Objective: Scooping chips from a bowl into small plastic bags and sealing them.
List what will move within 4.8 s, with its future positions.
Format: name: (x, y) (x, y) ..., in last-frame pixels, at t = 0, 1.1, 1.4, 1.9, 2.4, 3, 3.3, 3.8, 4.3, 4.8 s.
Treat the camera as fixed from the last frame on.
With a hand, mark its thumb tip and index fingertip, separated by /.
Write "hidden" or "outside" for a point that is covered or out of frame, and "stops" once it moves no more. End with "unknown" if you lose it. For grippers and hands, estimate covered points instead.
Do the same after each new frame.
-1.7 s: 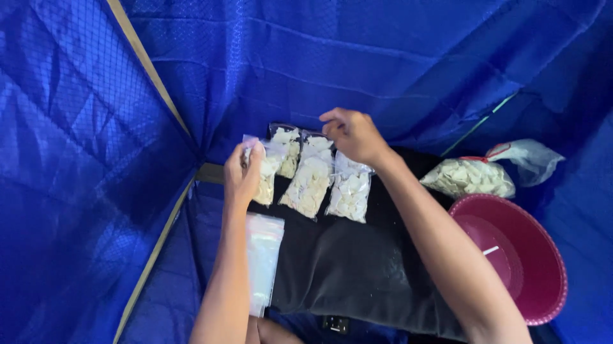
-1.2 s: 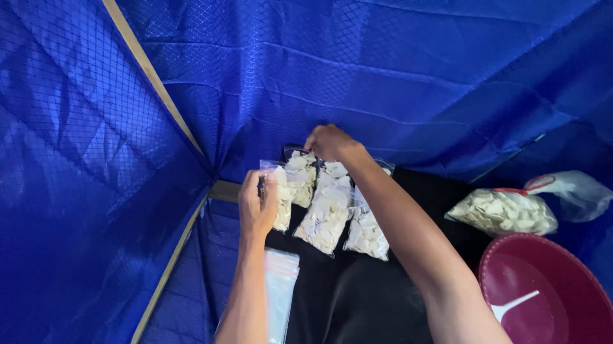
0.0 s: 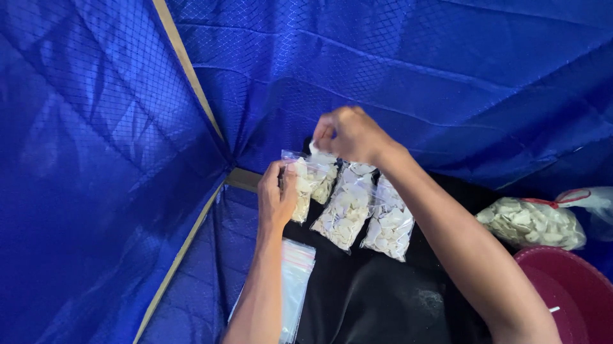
small plastic bag of chips: (299, 187) (298, 186) (297, 187) (297, 189) (297, 186) (297, 188) (296, 188) (299, 186) (298, 187) (312, 202)
white chip piece: hidden hidden hidden hidden hidden hidden (323, 146) (312, 157) hidden hidden
left hand: (289, 168)/(295, 167) (284, 167)/(291, 166) (284, 167)/(290, 163) (283, 169)/(289, 164) (283, 166)/(289, 161) (284, 167)/(289, 162) (284, 168)/(289, 163) (284, 165)/(289, 162) (283, 164)/(288, 156) (288, 174)/(296, 159)
right hand: (322, 148)/(318, 145) (333, 151)/(329, 145) (325, 139)/(318, 135) (330, 147)/(325, 149) (328, 153)/(323, 151) (329, 159)/(327, 151) (331, 149)/(334, 146) (329, 152)/(324, 159) (316, 173)/(311, 173) (327, 189)/(325, 186)

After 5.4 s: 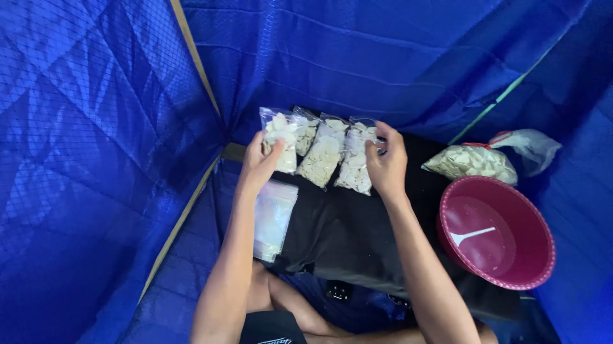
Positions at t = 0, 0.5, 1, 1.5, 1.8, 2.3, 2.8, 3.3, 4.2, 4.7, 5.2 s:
small plastic bag of chips: (280, 140) (296, 160) (287, 146) (282, 141) (287, 140) (291, 139) (292, 139) (287, 133) (288, 133) (294, 126) (295, 128)
small plastic bag of chips: (321, 160) (321, 160) (321, 160) (331, 157) (332, 146) (329, 147) (329, 147) (331, 145) (325, 143) stops
small plastic bag of chips: (355, 169) (359, 165) (355, 168) (361, 171) (361, 171) (356, 163) (364, 162) (362, 158) (359, 153) stops
left hand: (283, 143)/(276, 133) (299, 151)/(286, 149) (287, 141)/(279, 141) (283, 132)/(273, 135) (289, 134)/(280, 134) (292, 140)/(277, 124) (297, 143)/(271, 117) (338, 126)/(334, 126) (305, 149)/(267, 119) (305, 147)/(276, 113) (314, 148)/(295, 122)
right hand: (371, 141)/(378, 122) (355, 176)/(388, 152) (342, 147)/(348, 138) (353, 135)/(349, 134) (350, 131)/(345, 130) (349, 134)/(349, 120) (391, 148)/(403, 124) (363, 163)/(390, 145) (371, 161)/(392, 139) (372, 160)/(394, 138) (376, 159)/(393, 144)

